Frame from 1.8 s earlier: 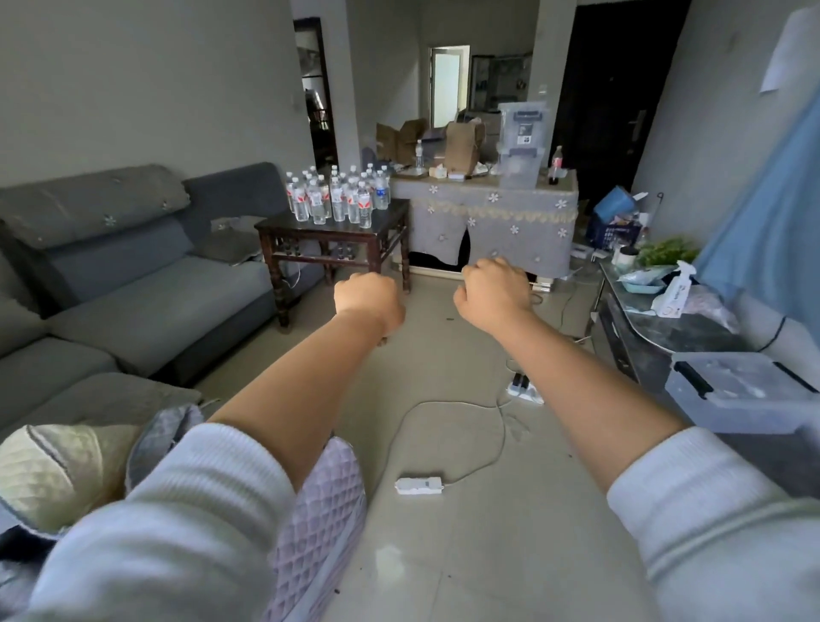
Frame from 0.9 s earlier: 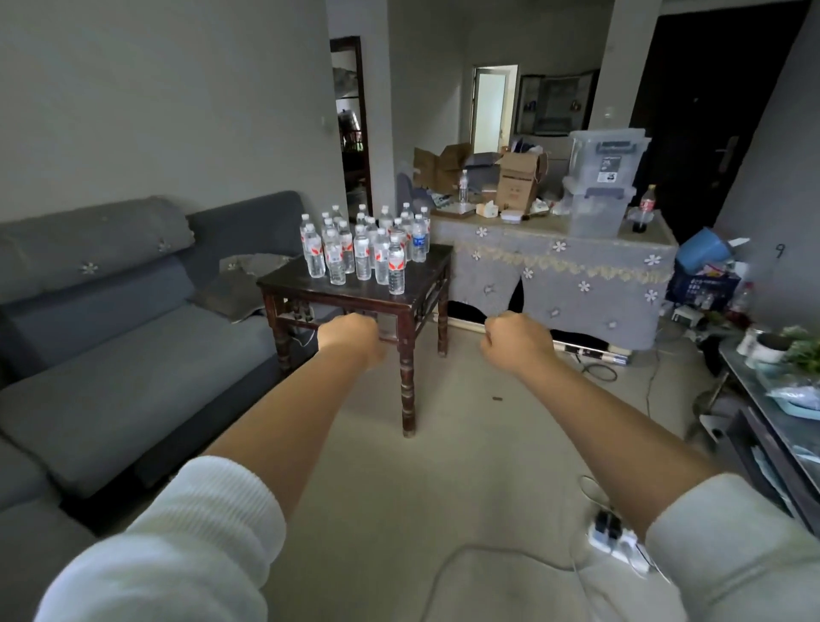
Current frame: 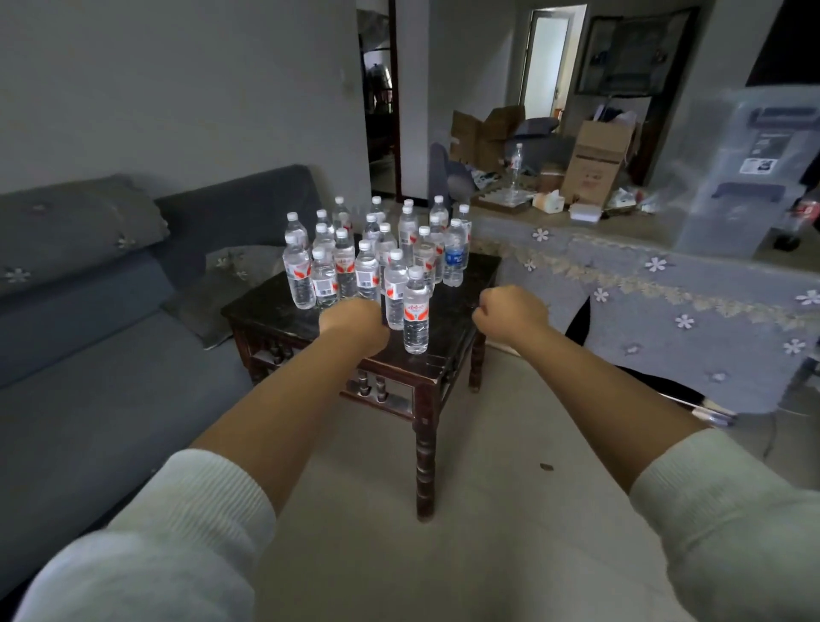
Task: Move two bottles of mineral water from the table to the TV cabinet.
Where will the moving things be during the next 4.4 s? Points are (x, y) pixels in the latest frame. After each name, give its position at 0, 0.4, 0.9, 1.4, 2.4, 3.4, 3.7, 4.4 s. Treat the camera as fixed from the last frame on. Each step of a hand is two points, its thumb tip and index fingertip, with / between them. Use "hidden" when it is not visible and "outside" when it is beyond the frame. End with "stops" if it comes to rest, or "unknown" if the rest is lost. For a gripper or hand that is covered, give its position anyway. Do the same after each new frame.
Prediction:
clear water bottle with red label: (415, 314) (415, 314) (415, 314) (414, 303) (505, 314) outside hidden hidden
clear water bottle with red label: (396, 292) (396, 292) (396, 292) (394, 288) (481, 293) outside hidden hidden
left hand: (378, 323)/(366, 325) (353, 275)/(346, 275) (366, 257)/(369, 247) (399, 264)/(402, 256) (494, 283)/(503, 279) outside unknown
right hand: (481, 303)/(488, 310) (421, 264)/(428, 274) (404, 285)/(404, 278) (415, 288)/(409, 270) (507, 289)/(522, 288) unknown

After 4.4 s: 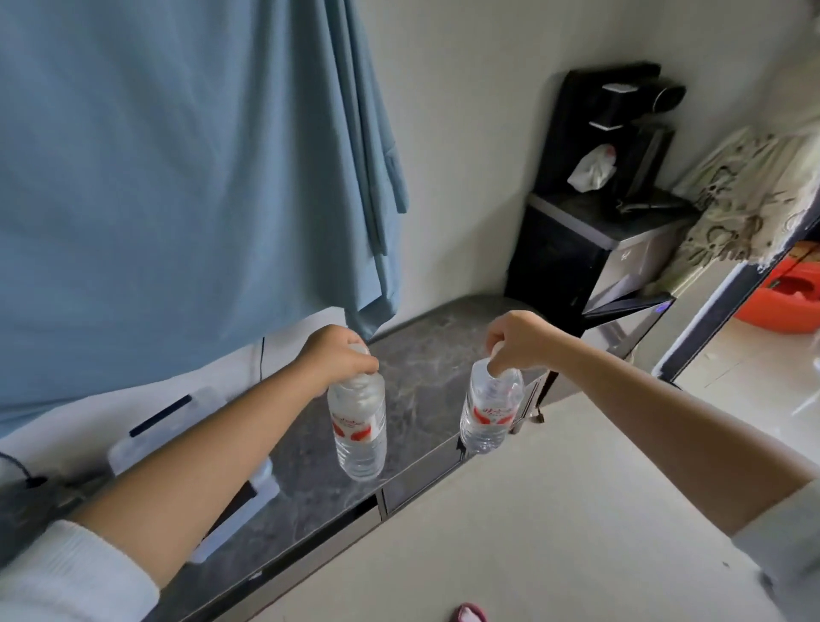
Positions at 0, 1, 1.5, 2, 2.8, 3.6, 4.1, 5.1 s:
clear water bottle with red label: (489, 407) (502, 249) (492, 253) (479, 262) (475, 259) (484, 239) hidden hidden
clear water bottle with red label: (357, 423) (462, 251) (479, 251) (471, 255) (468, 250) (470, 246) hidden hidden
left hand: (373, 366)/(370, 368) (466, 242)/(464, 244) (472, 256)/(470, 259) (468, 265)/(466, 265) (466, 270)/(459, 270) (411, 311)/(406, 321) (289, 603)/outside unknown
right hand: (487, 370)/(488, 363) (510, 233)/(503, 236) (493, 251)/(488, 252) (478, 264)/(474, 262) (480, 264)/(473, 264) (435, 270)/(421, 273) (319, 414)/(292, 421) unknown

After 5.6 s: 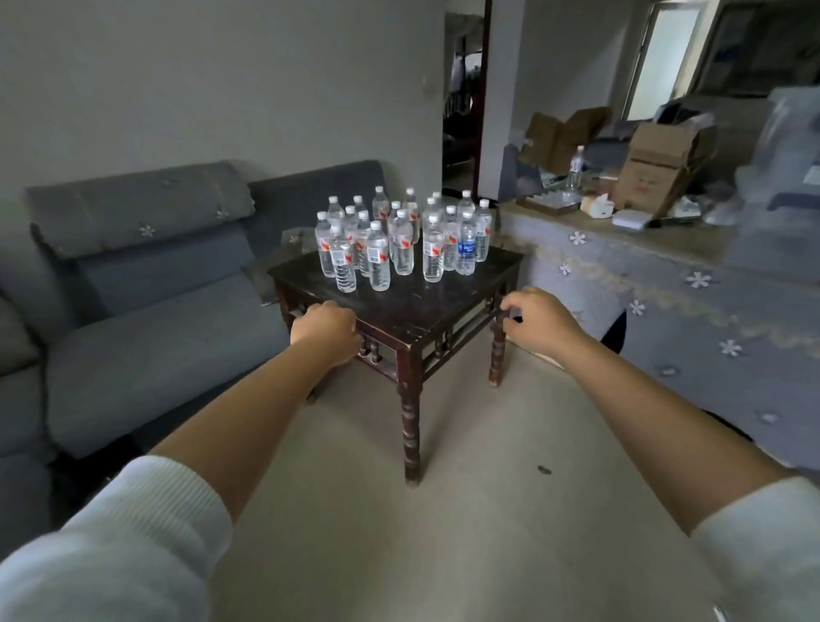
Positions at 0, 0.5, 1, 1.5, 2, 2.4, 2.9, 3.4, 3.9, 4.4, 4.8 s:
clear water bottle with red label: (342, 260) (342, 260) (342, 260) (342, 260) (338, 262) (341, 261) (358, 255) (389, 289) (413, 422) outside outside
clear water bottle with red label: (378, 258) (378, 258) (378, 258) (378, 258) (375, 260) (378, 262) (388, 268) (398, 324) (347, 516) outside hidden
left hand: (353, 329)/(348, 325) (336, 262)/(333, 263) (326, 233)/(320, 224) (334, 227)/(332, 218) (344, 233)/(347, 229) (348, 236)/(348, 237) (361, 233)/(369, 232) (385, 262)/(397, 265) (404, 385)/(418, 394) outside unknown
right hand: (505, 318)/(500, 305) (427, 251)/(427, 246) (378, 227)/(377, 228) (362, 229)/(364, 221) (368, 231)/(367, 227) (370, 233)/(369, 232) (377, 239)/(385, 239) (387, 278)/(395, 282) (346, 434)/(367, 450) outside unknown

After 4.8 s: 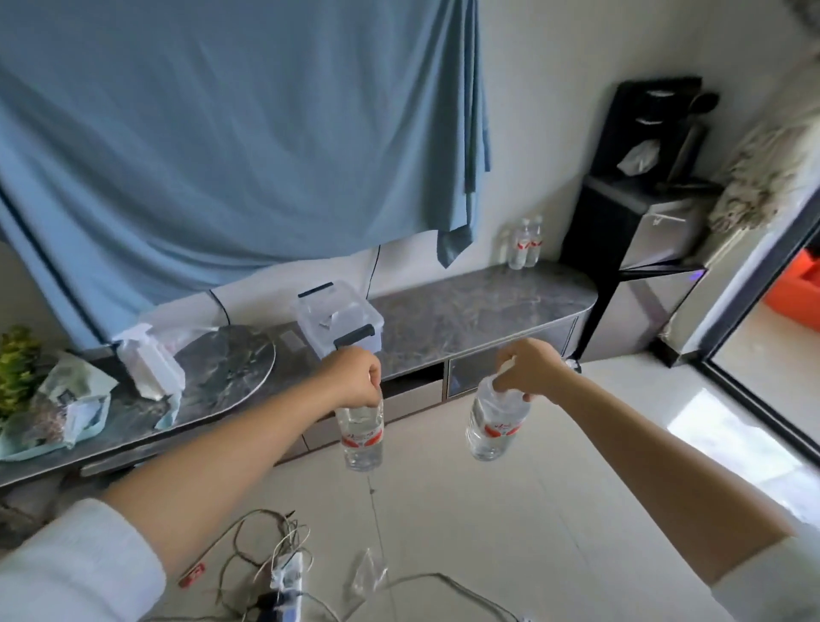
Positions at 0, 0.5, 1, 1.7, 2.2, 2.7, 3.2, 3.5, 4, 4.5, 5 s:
clear water bottle with red label: (361, 428) (464, 299) (527, 224) (550, 204) (557, 219) (543, 236) (537, 238) (536, 239) (537, 238) (537, 233) (554, 204)
clear water bottle with red label: (496, 417) (560, 306) (592, 222) (586, 200) (568, 211) (554, 235) (548, 233) (546, 234) (547, 232) (546, 228) (566, 201)
left hand: (372, 390)/(379, 393) (467, 272)/(472, 270) (530, 207)/(534, 206) (555, 194)/(554, 196) (557, 214)/(553, 221) (546, 232)/(545, 236) (538, 235)/(537, 239) (536, 239)/(534, 239) (536, 239)/(533, 238) (537, 236)/(529, 234) (515, 183)/(506, 187)
right hand: (495, 387)/(497, 383) (559, 277)/(557, 273) (592, 203)/(592, 200) (588, 191)/(587, 187) (571, 211)/(565, 211) (556, 234)/(554, 236) (548, 236)/(546, 234) (546, 235)/(544, 237) (546, 234)/(545, 236) (545, 231)/(543, 232) (524, 179)/(516, 182)

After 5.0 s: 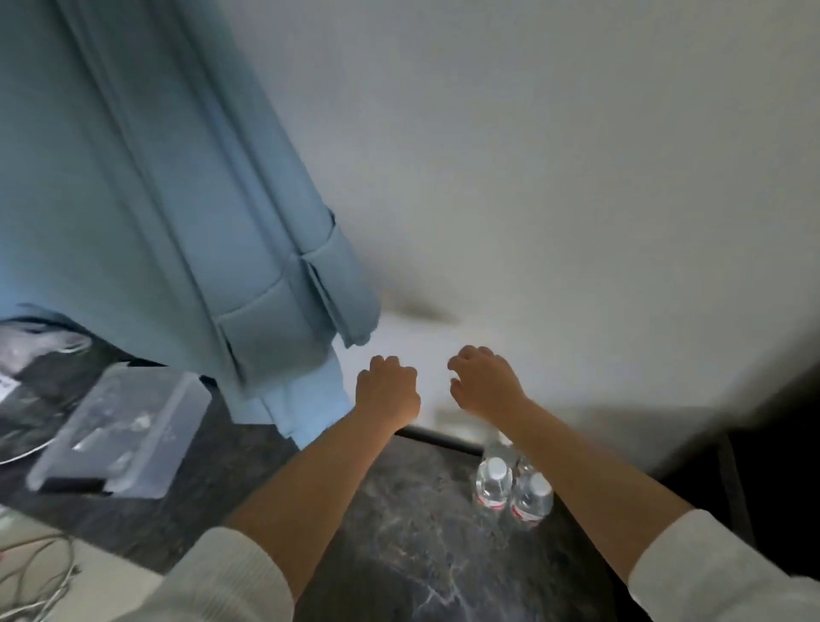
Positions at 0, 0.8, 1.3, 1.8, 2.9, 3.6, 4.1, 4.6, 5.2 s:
right hand: (455, 373)/(450, 362) outside unknown

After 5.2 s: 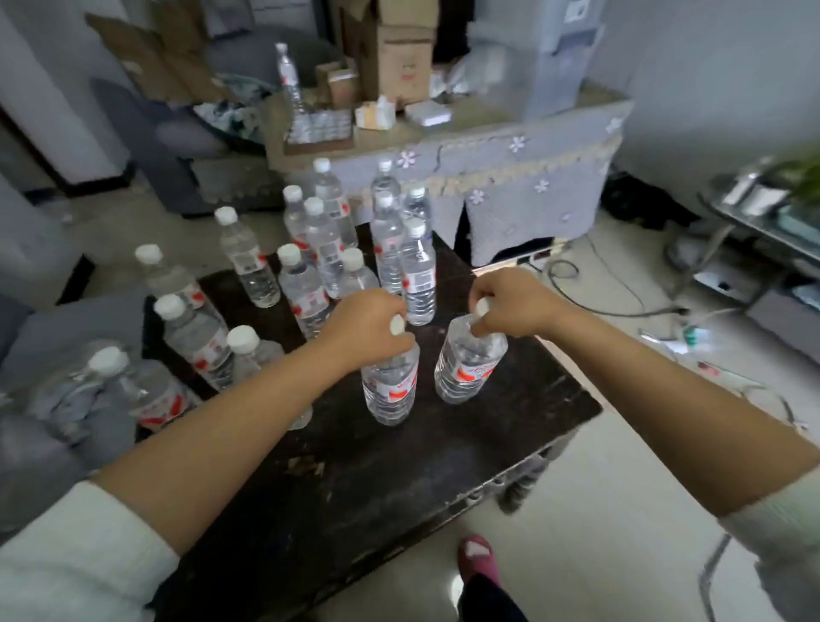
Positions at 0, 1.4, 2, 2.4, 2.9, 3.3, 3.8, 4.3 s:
clear water bottle with red label: (389, 377) outside outside outside outside outside outside hidden
clear water bottle with red label: (468, 358) outside outside outside hidden hidden hidden hidden
left hand: (414, 328)/(403, 318) outside outside outside unknown
right hand: (465, 324)/(464, 312) outside outside unknown

